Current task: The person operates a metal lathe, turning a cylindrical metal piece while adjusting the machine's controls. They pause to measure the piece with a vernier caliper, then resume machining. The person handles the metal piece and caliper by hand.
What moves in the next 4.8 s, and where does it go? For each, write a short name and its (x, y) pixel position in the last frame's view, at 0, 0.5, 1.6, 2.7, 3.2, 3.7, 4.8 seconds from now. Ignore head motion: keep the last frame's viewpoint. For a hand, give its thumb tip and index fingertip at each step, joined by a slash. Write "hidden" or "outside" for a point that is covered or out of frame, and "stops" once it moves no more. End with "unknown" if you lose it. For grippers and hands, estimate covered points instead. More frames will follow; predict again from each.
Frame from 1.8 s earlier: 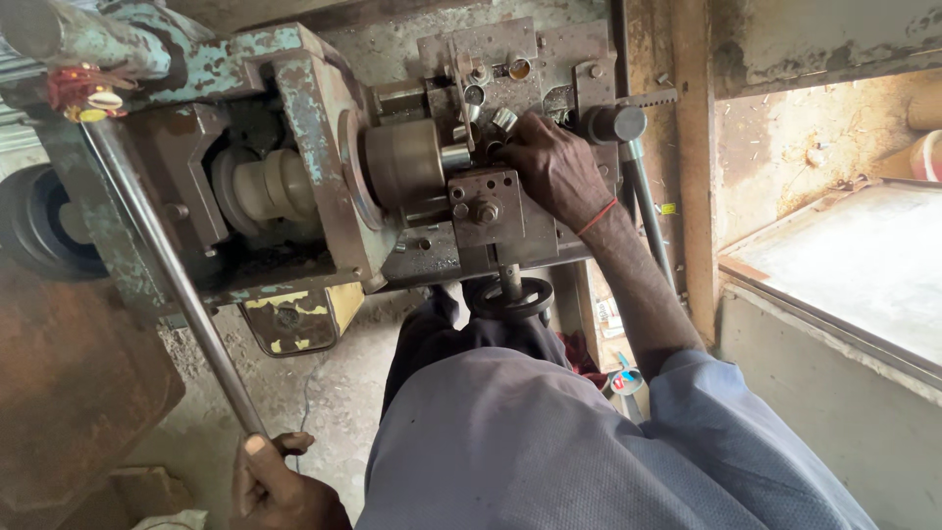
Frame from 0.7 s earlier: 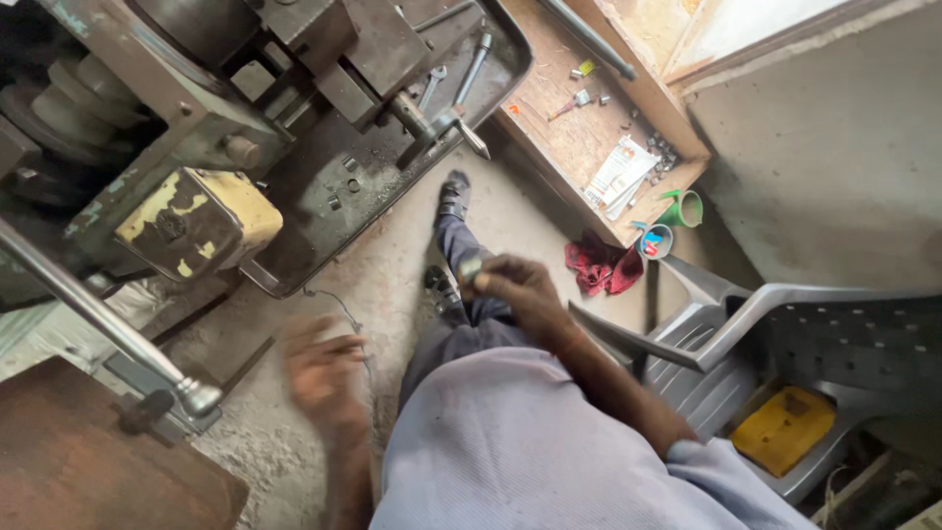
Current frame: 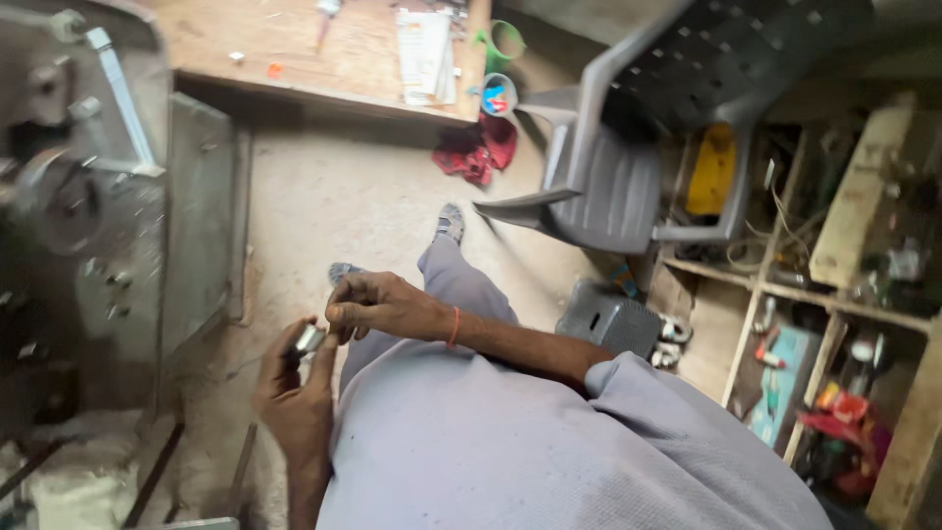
small shiny metal sleeve: (309, 339) (424, 228) (591, 224) hidden hidden hidden (593, 265)
left hand: (330, 341)/(304, 321) (402, 217)/(434, 227) (609, 203)/(591, 218) (701, 278)/(682, 263) (709, 273)/(682, 263) (713, 273)/(685, 267) (594, 265)/(584, 252)
right hand: (338, 314)/(334, 317) (566, 216)/(567, 223) (569, 373)/(548, 380) unknown

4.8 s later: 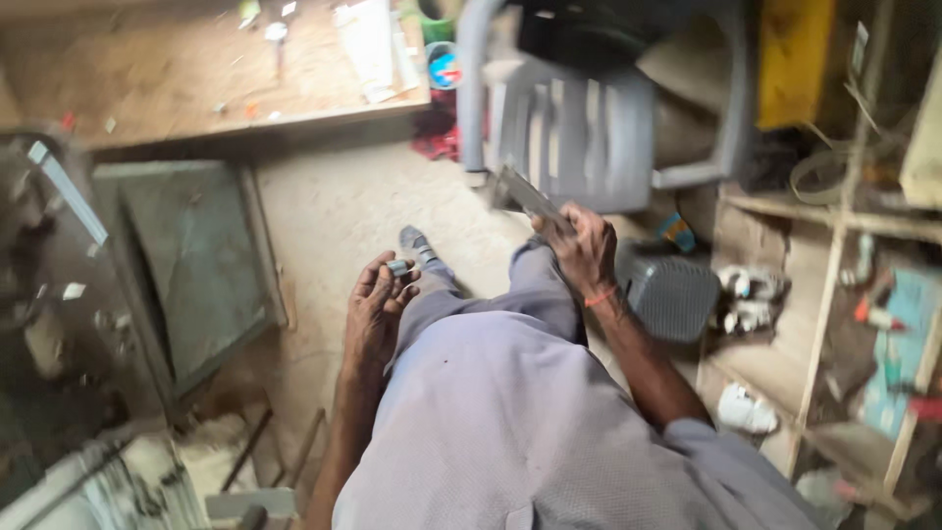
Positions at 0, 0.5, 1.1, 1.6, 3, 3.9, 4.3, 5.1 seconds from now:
small shiny metal sleeve: (399, 268) (194, 290) (74, 202) outside outside outside outside outside
steel vernier caliper: (533, 199) (275, 238) (39, 117) outside outside outside outside outside
left hand: (385, 271)/(392, 254) (185, 297)/(187, 277) (57, 217)/(72, 199) outside outside outside outside outside
right hand: (531, 221)/(557, 231) (274, 249)/(319, 234) (51, 120)/(48, 75) outside outside outside outside outside

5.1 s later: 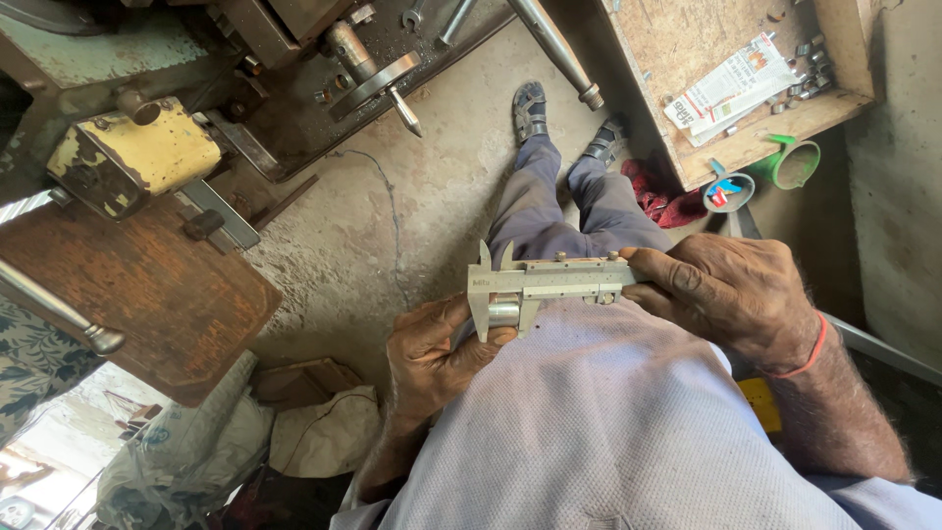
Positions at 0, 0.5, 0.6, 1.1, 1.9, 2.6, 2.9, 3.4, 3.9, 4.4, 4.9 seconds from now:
small shiny metal sleeve: (503, 312) (502, 314) (502, 313) (502, 305) (498, 300) (500, 304) (500, 305) (511, 316) (577, 366) (629, 415) (605, 389)
steel vernier caliper: (552, 278) (551, 280) (551, 280) (548, 270) (546, 266) (546, 271) (546, 272) (560, 285) (621, 325) (675, 370) (699, 337)
left hand: (507, 338)/(494, 286) (507, 342)/(493, 289) (506, 341)/(492, 288) (505, 331)/(492, 281) (502, 327)/(492, 279) (502, 331)/(494, 283) (503, 328)/(497, 286) (518, 339)/(512, 298) (581, 387)/(574, 343) (635, 436)/(631, 399) (600, 400)/(614, 379)
right hand: (628, 292)/(632, 248) (626, 298)/(633, 250) (626, 297)/(633, 250) (624, 290)/(629, 241) (624, 289)/(624, 236) (625, 287)/(629, 237) (626, 290)/(630, 239) (639, 304)/(644, 257) (698, 347)/(702, 312) (744, 395)/(752, 369) (696, 367)/(691, 364)

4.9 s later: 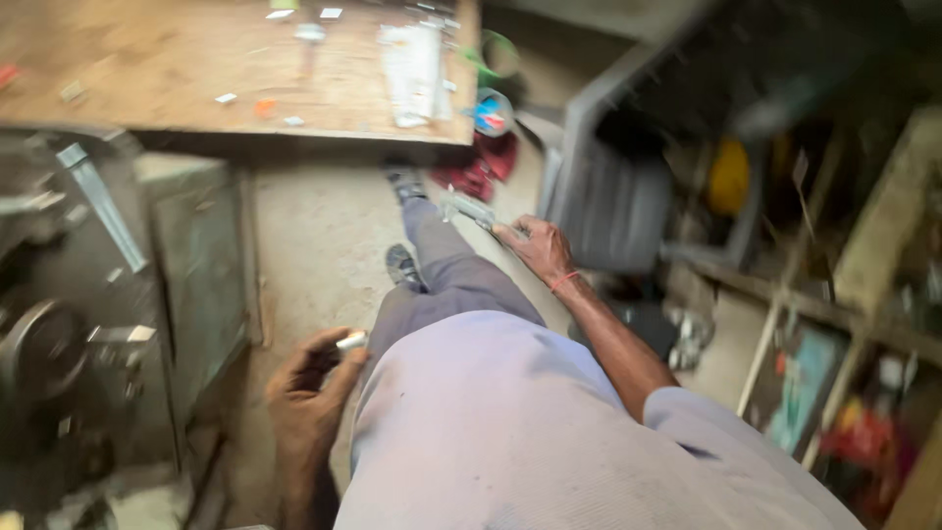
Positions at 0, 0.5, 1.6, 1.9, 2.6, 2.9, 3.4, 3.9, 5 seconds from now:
small shiny metal sleeve: (350, 342) hidden hidden hidden hidden (350, 470) (330, 498) (238, 467) hidden
steel vernier caliper: (478, 215) (665, 398) hidden hidden hidden hidden hidden hidden hidden
left hand: (361, 352)/(347, 327) (444, 324)/(435, 311) (684, 346)/(658, 339) (615, 360)/(593, 354) (483, 407)/(467, 396) (366, 456)/(342, 448) (330, 467)/(311, 458) (218, 448)/(225, 451) (165, 478)/(180, 475)
right hand: (502, 234)/(513, 234) (662, 406)/(644, 414) outside outside (626, 319)/(627, 323) (542, 290)/(549, 292) (244, 294)/(255, 286) outside outside

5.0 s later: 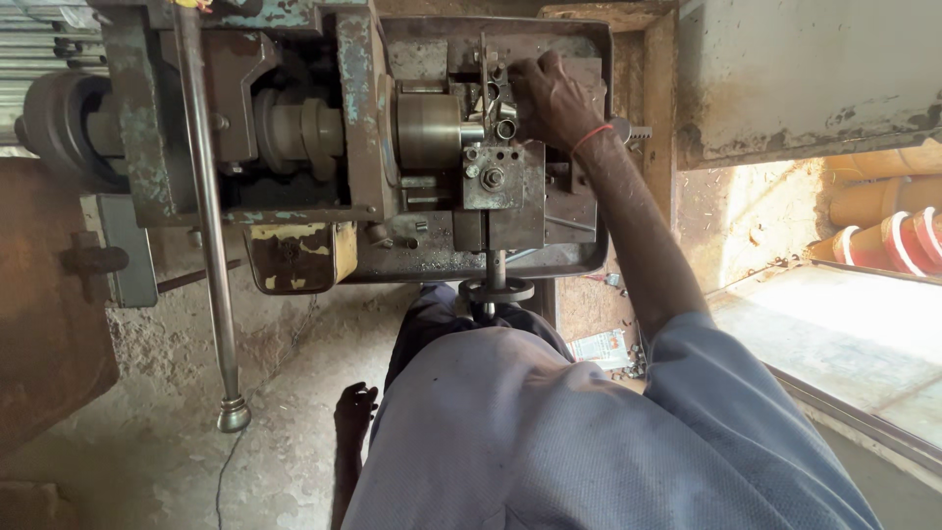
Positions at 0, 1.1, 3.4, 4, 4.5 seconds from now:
straight steel tube wrench: hidden hidden (830, 153) (503, 112) (492, 133)
left hand: (380, 377)/(366, 370) (388, 375)/(374, 367) (393, 379)/(386, 383) (387, 376)/(395, 402) (373, 364)/(380, 383)
right hand: (519, 128)/(517, 68) (532, 118)/(529, 102) (786, 179)/(780, 162) (518, 115)/(539, 101) (509, 135)/(519, 111)

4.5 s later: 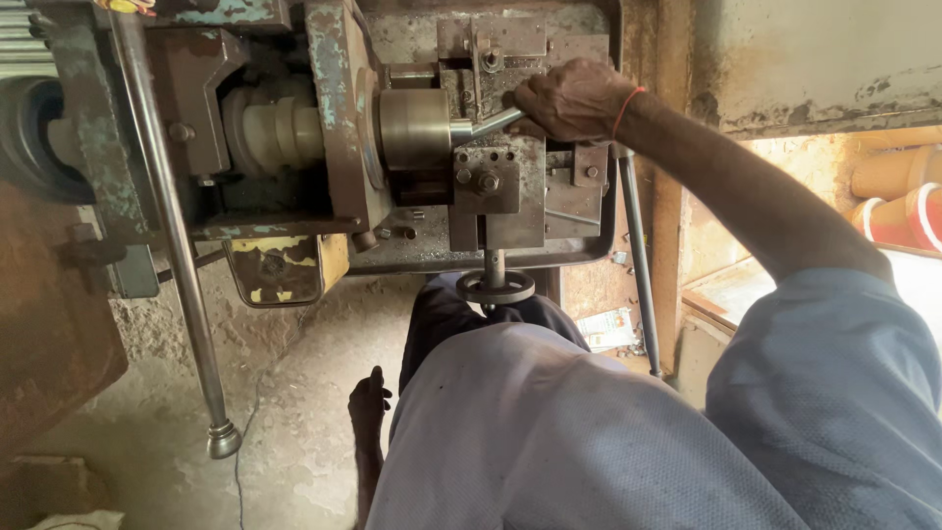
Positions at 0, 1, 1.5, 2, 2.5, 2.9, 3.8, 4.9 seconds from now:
small shiny metal sleeve: hidden hidden (382, 274) (433, 306) (547, 324) (613, 313) hidden (524, 343)
straight steel tube wrench: (499, 119) (723, 170) (581, 324) (552, 252) hidden hidden (548, 265) hidden
left hand: (379, 361)/(387, 379) (378, 350)/(370, 335) (390, 277)/(385, 263) (441, 311)/(439, 292) (552, 340)/(548, 315) (613, 319)/(616, 287) (651, 293)/(649, 292) (522, 356)/(526, 325)
right hand: (517, 126)/(529, 97) (709, 185)/(713, 202) (573, 328)/(563, 344) (548, 256)/(551, 252) (574, 331)/(565, 308) (632, 326)/(634, 306) (727, 358)/(740, 349) (578, 345)/(559, 324)

